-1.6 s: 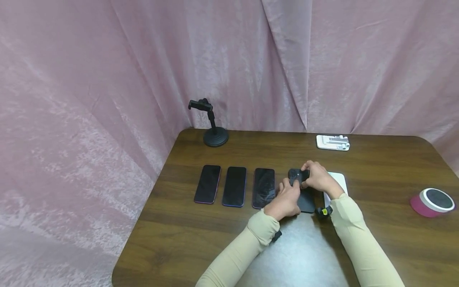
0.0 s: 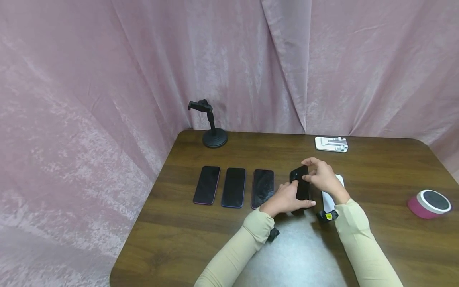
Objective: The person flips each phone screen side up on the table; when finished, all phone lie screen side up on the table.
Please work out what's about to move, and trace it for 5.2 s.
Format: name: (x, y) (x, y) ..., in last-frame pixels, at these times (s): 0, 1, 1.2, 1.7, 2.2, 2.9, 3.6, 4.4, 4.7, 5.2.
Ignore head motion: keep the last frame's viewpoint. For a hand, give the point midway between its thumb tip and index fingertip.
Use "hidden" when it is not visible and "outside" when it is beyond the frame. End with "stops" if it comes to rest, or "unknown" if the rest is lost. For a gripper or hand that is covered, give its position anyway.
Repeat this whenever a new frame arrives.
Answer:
left hand: (303, 191) (299, 188) (297, 188) (294, 189) (285, 192) (285, 190) (287, 189) (292, 188) (297, 184) (306, 187)
right hand: (300, 170) (293, 174) (292, 177) (292, 181) (291, 185) (293, 187) (294, 188) (295, 185) (299, 176) (310, 171)

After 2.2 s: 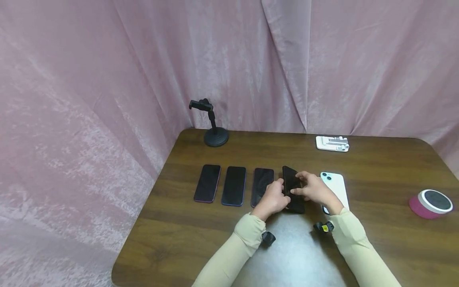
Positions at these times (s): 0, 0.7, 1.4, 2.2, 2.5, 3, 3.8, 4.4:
left hand: (285, 191) (284, 189) (287, 188) (291, 187) (296, 182) (305, 186) (321, 191) (328, 197)
right hand: (291, 184) (293, 186) (294, 187) (295, 184) (299, 175) (310, 170) (329, 174) (331, 177)

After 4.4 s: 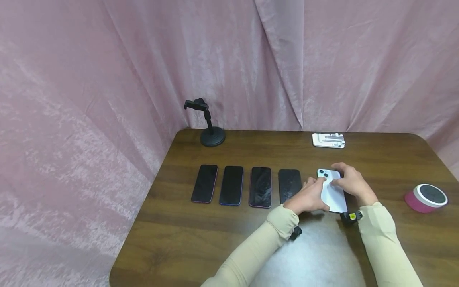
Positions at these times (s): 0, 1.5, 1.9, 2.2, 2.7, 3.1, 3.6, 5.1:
left hand: (325, 194) (324, 201) (322, 202) (322, 203) (321, 201) (327, 198) (327, 185) (329, 190)

